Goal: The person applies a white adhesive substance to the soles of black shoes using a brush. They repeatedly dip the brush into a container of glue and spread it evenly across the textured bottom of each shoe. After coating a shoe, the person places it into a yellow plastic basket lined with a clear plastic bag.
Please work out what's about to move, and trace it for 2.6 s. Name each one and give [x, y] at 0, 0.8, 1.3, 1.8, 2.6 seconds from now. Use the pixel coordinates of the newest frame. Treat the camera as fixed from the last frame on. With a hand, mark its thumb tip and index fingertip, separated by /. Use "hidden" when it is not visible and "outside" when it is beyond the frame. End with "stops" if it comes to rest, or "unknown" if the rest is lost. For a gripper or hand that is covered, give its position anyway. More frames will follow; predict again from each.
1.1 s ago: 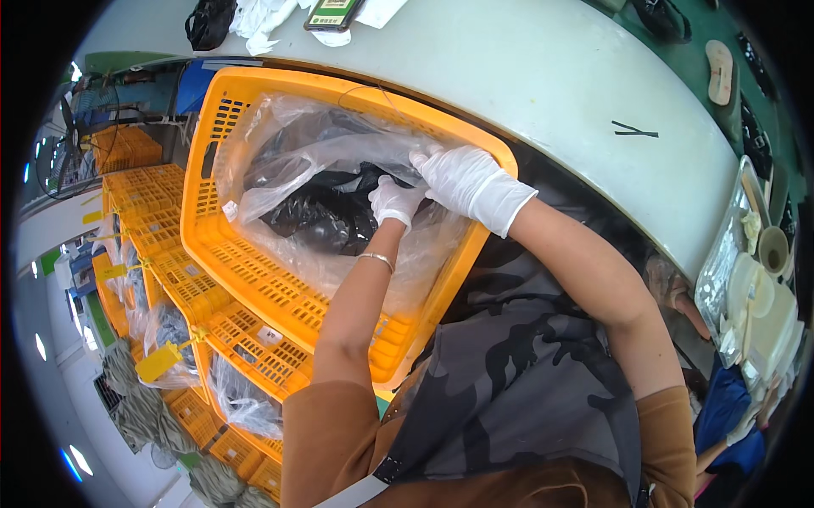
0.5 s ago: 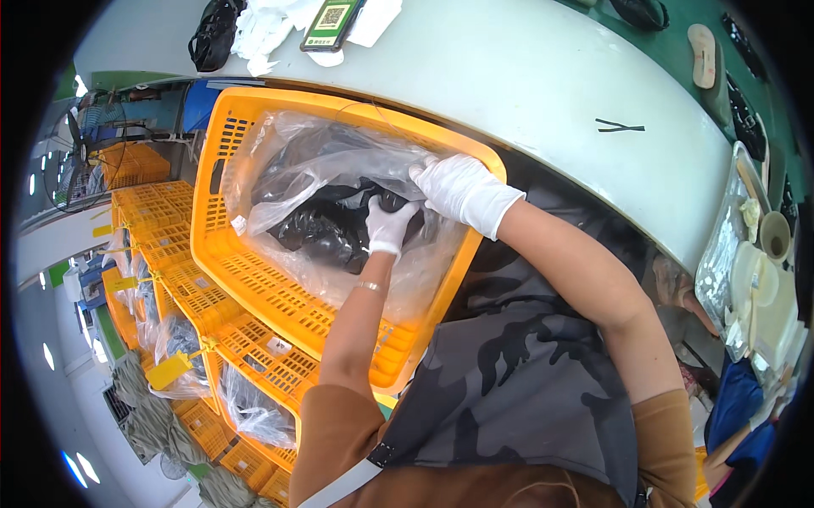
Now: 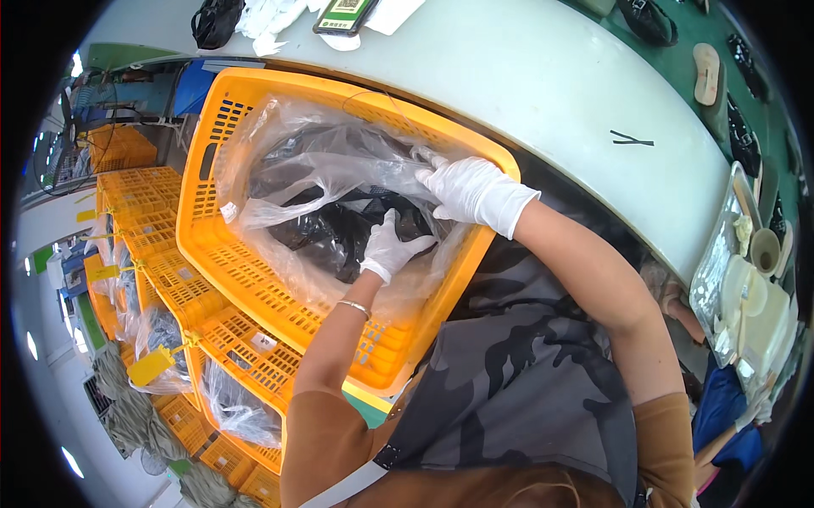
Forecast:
stack of black shoe soles: hidden [349, 167] [359, 174] [365, 176] [211, 228]
left hand: [427, 243]/[387, 212] [316, 125]/[310, 123] [341, 161]/[323, 132] [329, 154]/[323, 143] [172, 235]/[164, 209]
right hand: [444, 207]/[433, 177] [437, 196]/[413, 165] [429, 197]/[408, 154] [430, 197]/[419, 162] [433, 187]/[422, 172]

